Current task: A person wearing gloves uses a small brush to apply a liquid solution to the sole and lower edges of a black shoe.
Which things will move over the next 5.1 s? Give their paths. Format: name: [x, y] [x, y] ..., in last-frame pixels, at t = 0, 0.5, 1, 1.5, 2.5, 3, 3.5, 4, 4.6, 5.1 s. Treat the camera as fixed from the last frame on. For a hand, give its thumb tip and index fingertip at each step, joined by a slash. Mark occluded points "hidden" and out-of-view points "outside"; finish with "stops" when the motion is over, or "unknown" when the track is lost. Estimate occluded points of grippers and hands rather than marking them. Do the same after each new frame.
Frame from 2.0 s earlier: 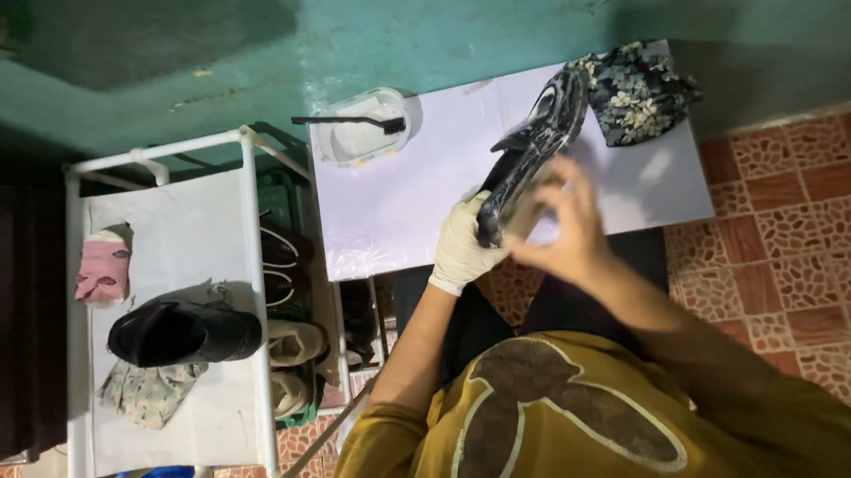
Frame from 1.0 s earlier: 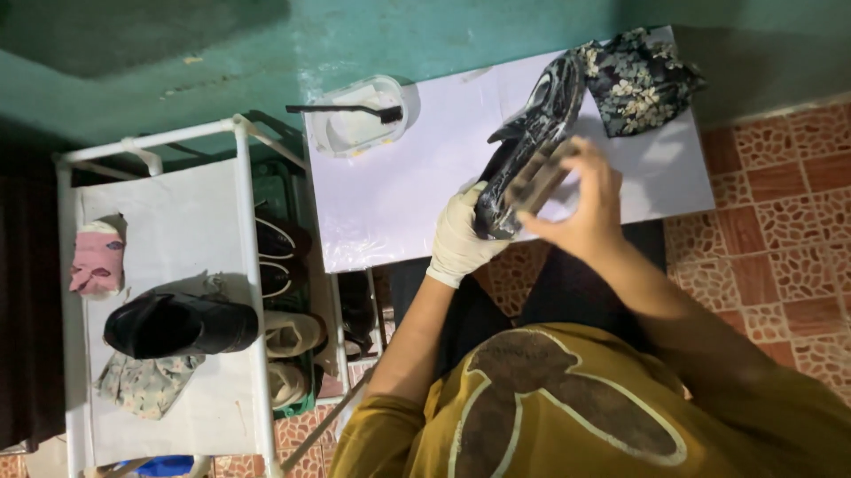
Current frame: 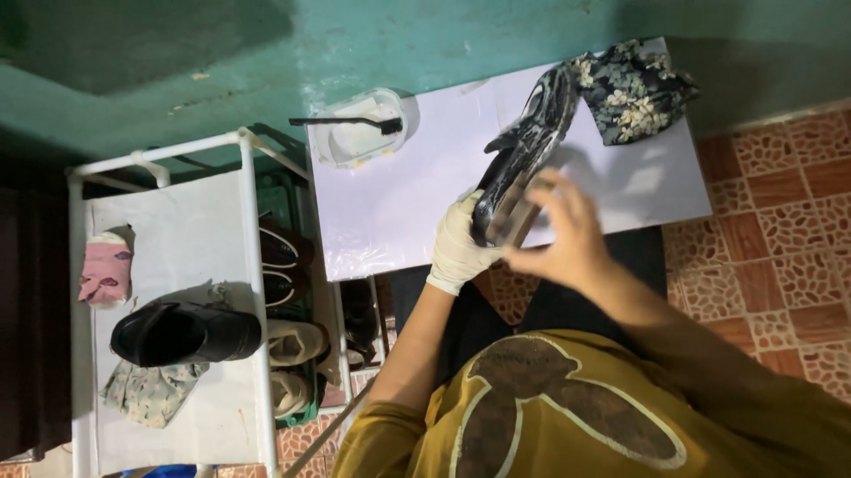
wooden shoe brush: [517, 215] [529, 192] [513, 218] [524, 188] [505, 227] [531, 205] [517, 216] [500, 217] [537, 197] [522, 217]
left hand: [509, 241]/[488, 199] [521, 236]/[500, 199] [526, 229]/[501, 192] [520, 240]/[491, 195] [532, 227]/[506, 184] [517, 231]/[492, 190] [521, 262]/[486, 186] [522, 225]/[500, 193] [535, 241]/[505, 189] [524, 243]/[491, 193]
right hand: [500, 250]/[526, 195] [512, 228]/[542, 169] [498, 255]/[508, 203] [502, 213]/[539, 158] [484, 265]/[496, 211] [513, 239]/[545, 181] [491, 255]/[514, 202] [482, 253]/[499, 189] [522, 232]/[558, 173] [509, 253]/[520, 191]

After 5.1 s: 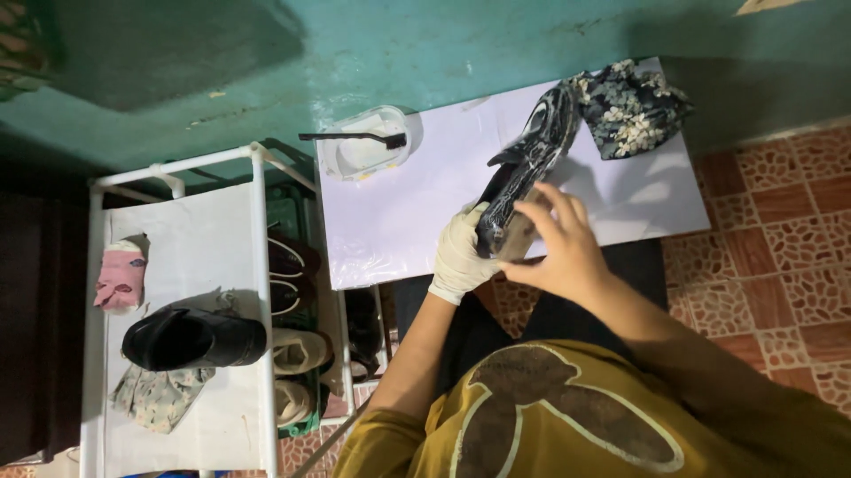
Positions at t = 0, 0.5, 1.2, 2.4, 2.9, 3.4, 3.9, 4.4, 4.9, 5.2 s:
black leather loafer: [528, 167] [526, 168] [524, 170] [528, 168] [529, 169] [530, 167] [531, 169] [531, 172] [538, 174] [430, 182]
wooden shoe brush: [520, 228] [522, 230] [514, 245] [529, 227] [530, 231] [532, 229] [534, 231] [539, 232] [556, 247] [574, 225]
left hand: [523, 254]/[491, 205] [522, 250]/[489, 205] [508, 237]/[499, 210] [513, 236]/[493, 200] [516, 239]/[498, 207] [512, 241]/[496, 214] [518, 241]/[499, 207] [493, 240]/[486, 233] [502, 252]/[504, 260] [488, 268]/[479, 278]
right hand: [508, 263]/[517, 203] [501, 265]/[524, 199] [497, 285]/[510, 225] [507, 262]/[533, 199] [513, 263]/[532, 207] [515, 260]/[535, 204] [517, 261]/[536, 207] [520, 266]/[543, 209] [532, 278]/[559, 228] [552, 262]/[608, 196]

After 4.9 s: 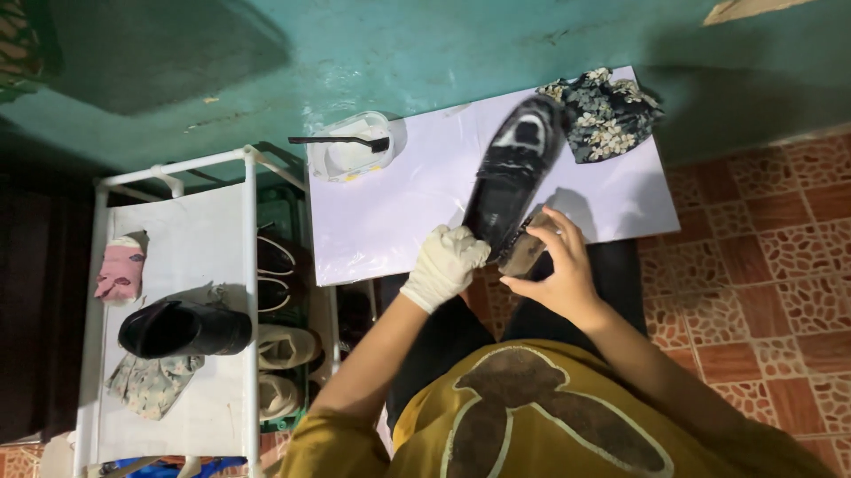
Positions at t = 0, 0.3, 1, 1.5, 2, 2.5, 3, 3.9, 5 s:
black leather loafer: [512, 177] [398, 182] [396, 244] stops
wooden shoe brush: [527, 247] [539, 224] [556, 226] [479, 249] [483, 222] [485, 227] stops
left hand: [477, 252]/[480, 259] [453, 264]/[444, 273] [463, 235]/[459, 232] [449, 232]/[453, 225] [455, 245]/[462, 237] [463, 244]/[468, 241] [472, 248]/[468, 244] stops
right hand: [505, 277]/[528, 228] [519, 260]/[571, 197] [550, 247]/[596, 195] [487, 292]/[476, 226] [486, 261]/[478, 193] [481, 263]/[482, 198] [476, 260]/[492, 205] stops

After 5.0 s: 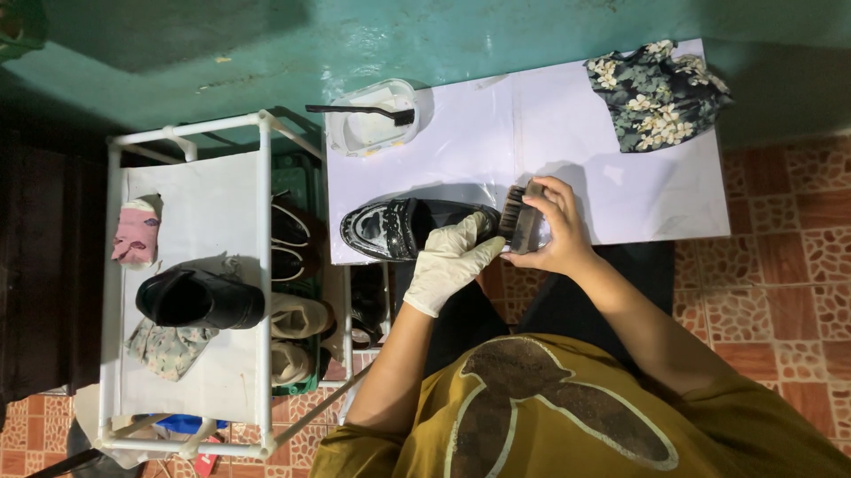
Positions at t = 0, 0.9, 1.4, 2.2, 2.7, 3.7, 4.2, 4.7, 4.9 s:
wooden shoe brush: [521, 218] [521, 216] [522, 216] [526, 193] [517, 216] [512, 228] [514, 213] [523, 216] [523, 225]
left hand: [505, 240]/[495, 229] [506, 240]/[495, 230] [504, 240]/[495, 230] [503, 243]/[496, 232] [507, 246]/[491, 232] [482, 262]/[488, 232] [490, 264]/[494, 240] stops
right hand: [501, 253]/[524, 198] [501, 252]/[523, 197] [502, 252]/[523, 192] [511, 227]/[534, 167] [508, 257]/[516, 187] [501, 269]/[514, 199] [501, 253]/[522, 185] [511, 252]/[526, 188] [512, 269]/[519, 208]

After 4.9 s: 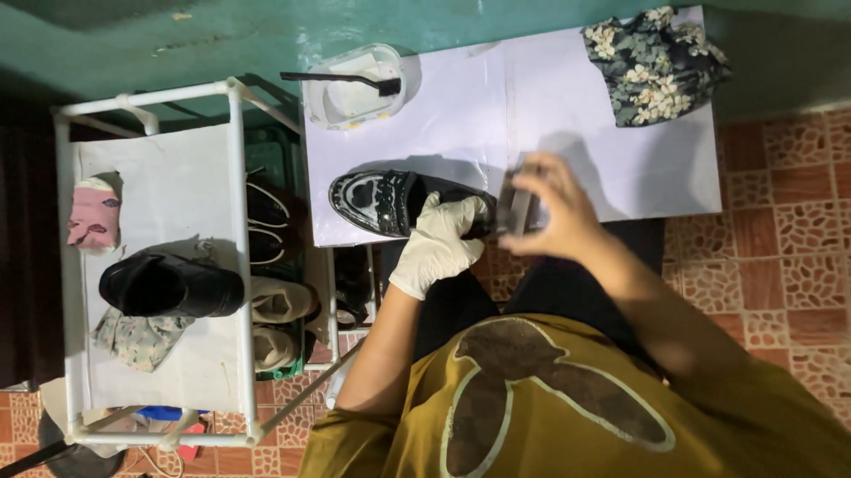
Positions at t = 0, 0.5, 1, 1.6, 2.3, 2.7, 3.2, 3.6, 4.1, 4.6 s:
black leather loafer: [410, 204] [408, 205] [428, 203] [497, 218] [515, 231] [515, 226] [520, 234] [516, 229] [510, 231] [503, 232]
wooden shoe brush: [516, 203] [504, 223] [544, 182] [635, 139] [602, 218] [585, 258] [595, 253] [588, 271] [580, 249] [560, 237]
left hand: [481, 245]/[488, 219] [482, 241]/[484, 221] [499, 212]/[491, 229] [497, 248]/[480, 178] [540, 304]/[519, 196] [552, 285]/[513, 192] [560, 281]/[533, 221] [543, 276]/[521, 209] [537, 281]/[509, 226] [530, 282]/[507, 237]
right hand: [503, 249]/[512, 186] [494, 267]/[492, 203] [553, 191]/[571, 148] [650, 156]/[666, 111] [560, 280]/[584, 203] [564, 305]/[583, 223] [581, 282]/[573, 231] [532, 337]/[522, 317] [558, 288]/[552, 284] [560, 271]/[554, 249]

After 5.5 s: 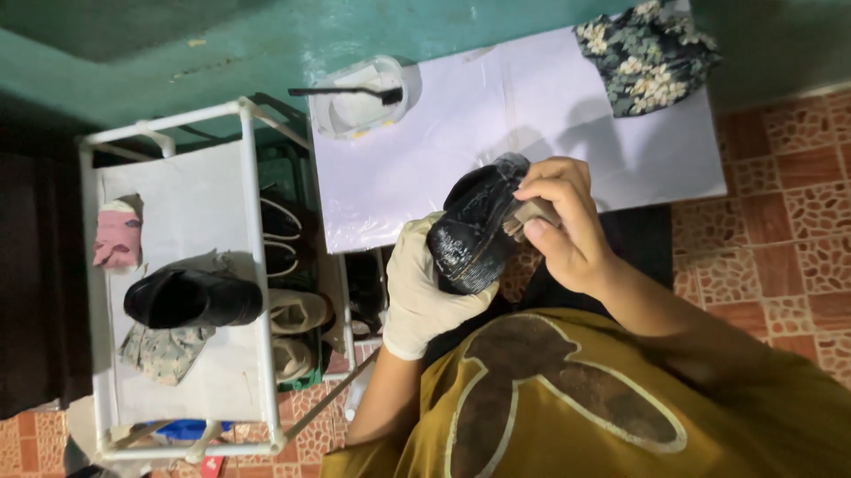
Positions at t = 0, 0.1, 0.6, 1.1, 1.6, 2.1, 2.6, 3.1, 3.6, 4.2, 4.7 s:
wooden shoe brush: [531, 216] [516, 214] [523, 227] [529, 228] [533, 201] [514, 213] [530, 182] [530, 178] [522, 193] [525, 181] [522, 204]
left hand: [489, 281]/[449, 230] [495, 292]/[458, 232] [501, 284]/[456, 227] [511, 283]/[470, 227] [498, 283]/[453, 228] [503, 285]/[455, 224] [489, 281]/[445, 216] [494, 275]/[445, 204] [480, 283]/[447, 207] [497, 283]/[454, 205] [497, 285]/[457, 206]
right hand: [529, 218]/[516, 195] [511, 216]/[497, 198] [535, 231]/[510, 210] [539, 226]/[518, 207] [532, 203]/[522, 186] [511, 223]/[499, 196] [539, 178]/[524, 160] [539, 178]/[523, 158] [535, 187]/[515, 173] [541, 180]/[522, 166] [534, 197]/[512, 185]

